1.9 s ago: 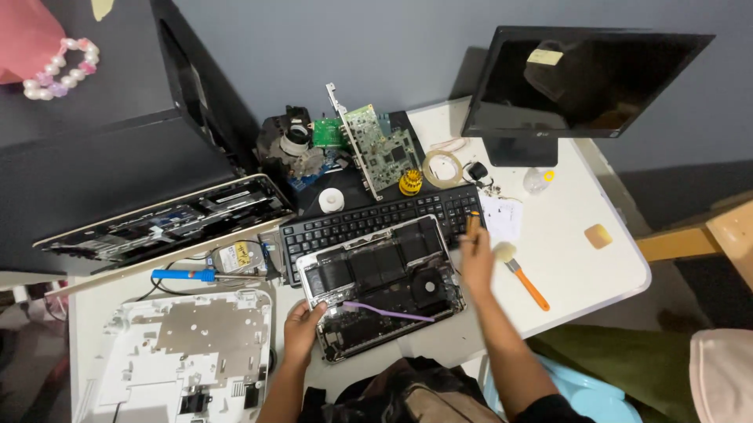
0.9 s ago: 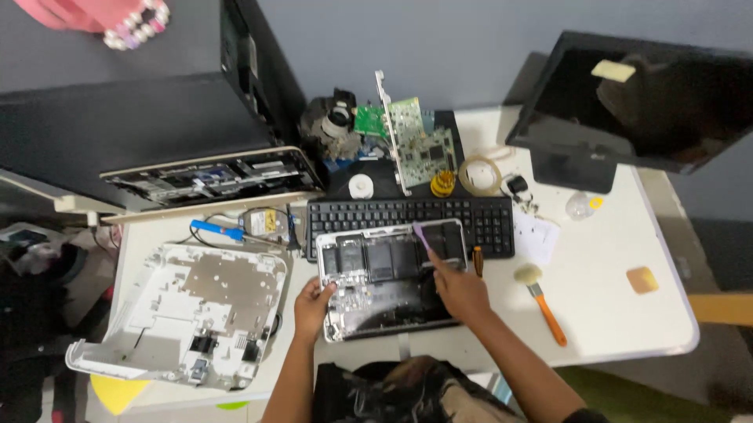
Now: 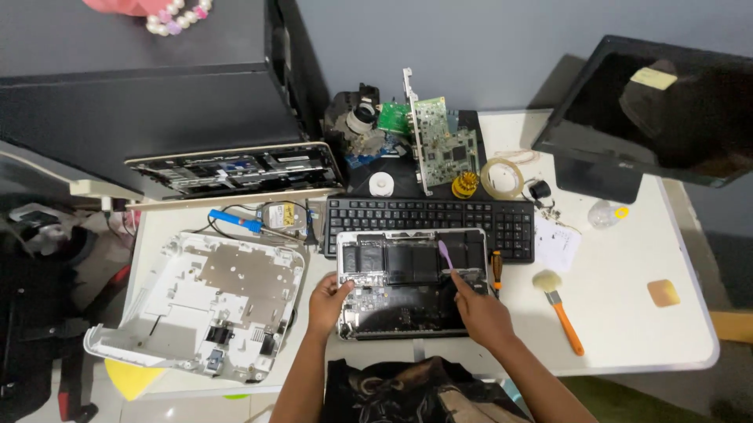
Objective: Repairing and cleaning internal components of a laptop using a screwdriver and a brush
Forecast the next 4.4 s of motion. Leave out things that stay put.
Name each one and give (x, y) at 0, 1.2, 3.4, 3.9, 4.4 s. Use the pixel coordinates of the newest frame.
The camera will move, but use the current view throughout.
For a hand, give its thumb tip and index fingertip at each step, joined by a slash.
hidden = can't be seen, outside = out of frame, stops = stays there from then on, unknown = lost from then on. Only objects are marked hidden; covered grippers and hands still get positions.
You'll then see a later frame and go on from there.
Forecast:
purple toothbrush: (448, 260) (406, 293) (534, 331) stops
right hand: (462, 296)/(452, 273) (430, 327)/(416, 302) outside (522, 420)/(483, 419) outside/(487, 411)

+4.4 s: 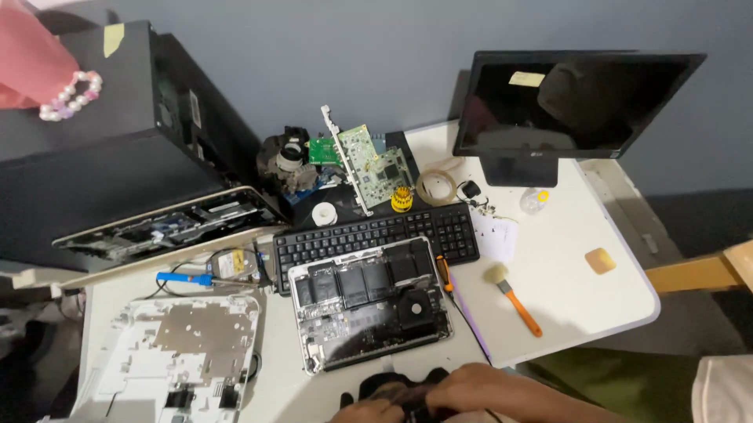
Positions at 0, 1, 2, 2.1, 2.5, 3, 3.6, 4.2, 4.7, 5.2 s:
orange and black screwdriver: (445, 276) (444, 276) (472, 266) (484, 264) (489, 266) (478, 266) stops
opened laptop with exposed battery and fan: (369, 304) (371, 304) (370, 304) (370, 305) (369, 304) (369, 315) (375, 348) (375, 343) (368, 342) (368, 342)
black keyboard: (375, 237) (375, 237) (375, 237) (375, 237) (375, 237) (375, 237) (375, 237) (375, 237) (374, 248) (364, 251)
left hand: outside/(397, 422) (310, 311)/(288, 311) (309, 321)/(304, 316) (309, 320)/(303, 315) (307, 321)/(303, 313) (298, 326)/(296, 320) (301, 360)/(306, 355) (319, 352)/(303, 352) (303, 279)/(266, 269) (291, 278)/(263, 275)
right hand: (463, 422)/(425, 409) (448, 279)/(455, 272) (466, 274)/(474, 261) (478, 272)/(487, 262) (499, 263)/(499, 249) (436, 279)/(436, 275) (441, 319)/(445, 312) (445, 312)/(446, 302) (457, 238)/(472, 224) (473, 244)/(476, 227)

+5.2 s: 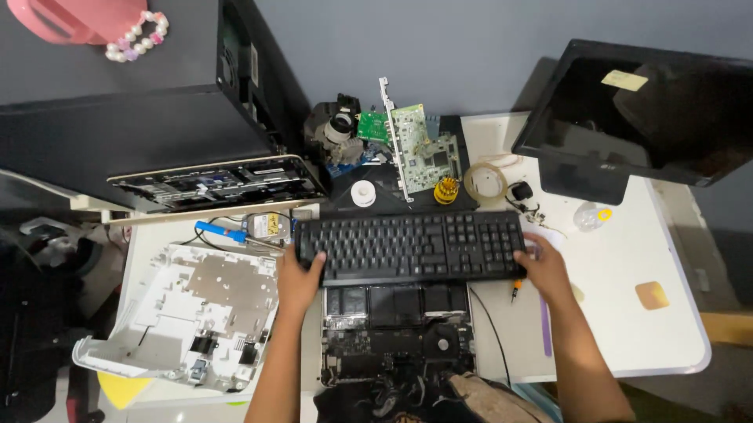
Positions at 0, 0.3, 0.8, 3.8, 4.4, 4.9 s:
purple toothbrush: (546, 327) (546, 327) (546, 327) hidden (524, 363) (415, 326)
opened laptop with exposed battery and fan: (398, 333) (398, 333) (392, 351) (411, 296) (420, 297) (412, 299)
black keyboard: (408, 248) (388, 296) (362, 282) (362, 282) (362, 282) (321, 226)
left hand: (322, 253)/(295, 244) (324, 310)/(295, 290) (355, 394)/(347, 333) unknown
right hand: (516, 252)/(523, 234) (502, 295)/(510, 275) (476, 366)/(444, 334) (466, 319)/(455, 280) (474, 319)/(462, 280) (430, 308)/(419, 272)

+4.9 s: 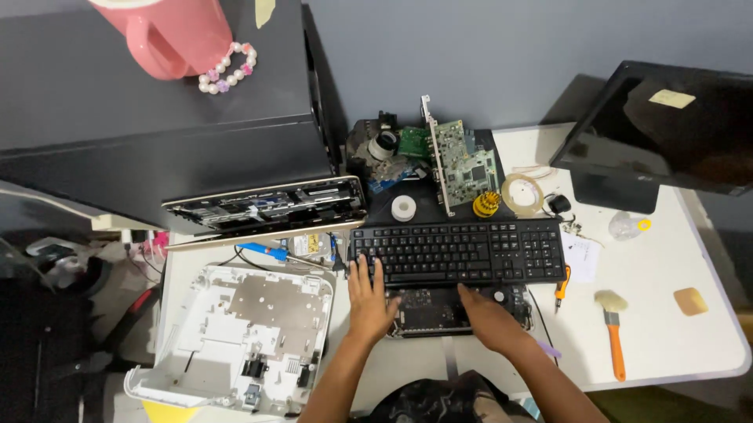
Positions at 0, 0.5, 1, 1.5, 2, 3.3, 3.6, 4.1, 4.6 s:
purple toothbrush: (546, 348) (498, 322) (463, 300) (453, 315) (537, 259) (559, 250) (543, 248) (534, 252) (562, 251)
black keyboard: (456, 254) (456, 258) (454, 257) (449, 257) (450, 259) (462, 262) stops
left hand: (400, 297)/(377, 258) (379, 296)/(353, 267) (411, 295)/(407, 265) (402, 294)/(399, 264) (383, 295)/(367, 266) (386, 303)/(367, 282) (386, 303)/(365, 281) (445, 325)/(423, 287) (446, 328)/(433, 290)
right hand: (475, 318)/(461, 282) (452, 306)/(451, 288) (445, 309)/(440, 295) (477, 324)/(481, 308) (538, 293)/(544, 268) (573, 286)/(565, 261) (559, 285)/(549, 260) (553, 283)/(543, 261) (574, 283)/(565, 263)

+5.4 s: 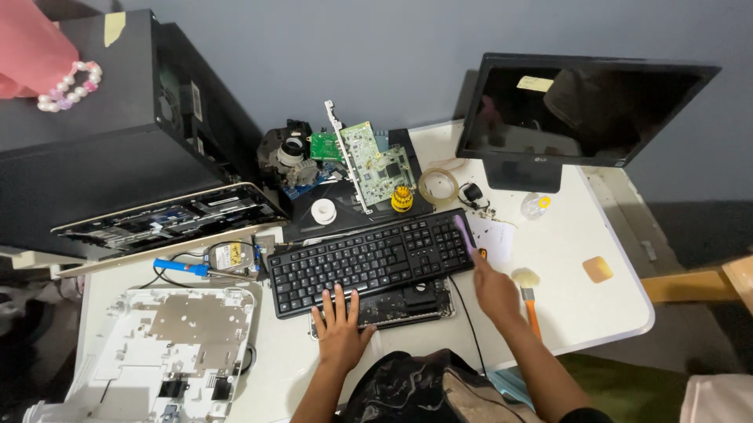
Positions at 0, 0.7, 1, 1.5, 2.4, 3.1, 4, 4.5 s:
purple toothbrush: (467, 240) (446, 236) (443, 255) (411, 256) (403, 257) (405, 256) (379, 301) (388, 336)
left hand: (377, 325)/(354, 289) (376, 325)/(352, 289) (376, 324)/(353, 290) (378, 325)/(354, 291) (377, 324)/(354, 291) (377, 324)/(354, 290) (375, 325)/(355, 289) (360, 311)/(342, 276)
right hand: (476, 267)/(471, 248) (465, 275)/(456, 251) (459, 293)/(456, 268) (426, 276)/(433, 251) (421, 282)/(425, 255) (424, 280)/(423, 253) (407, 309)/(398, 294) (400, 298)/(391, 282)

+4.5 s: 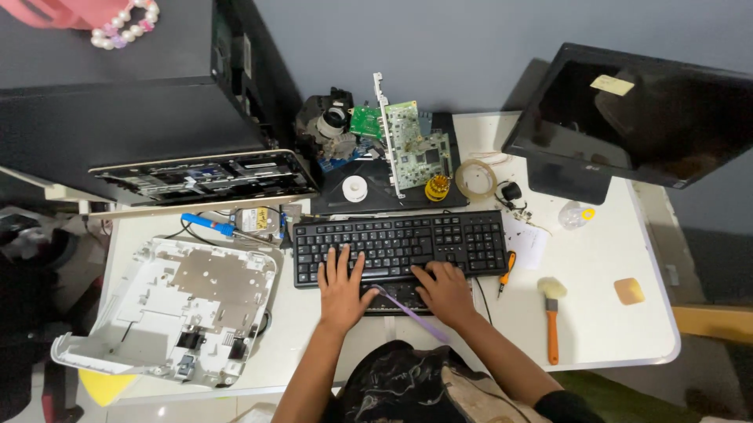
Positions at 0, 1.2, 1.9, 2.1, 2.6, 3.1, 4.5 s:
left hand: (377, 293)/(363, 255) (350, 306)/(336, 278) (337, 300)/(323, 270) (337, 301)/(323, 270) (337, 309)/(324, 277) (336, 306)/(324, 277) (341, 296)/(327, 269)
right hand: (419, 287)/(413, 269) (373, 311)/(373, 277) stops

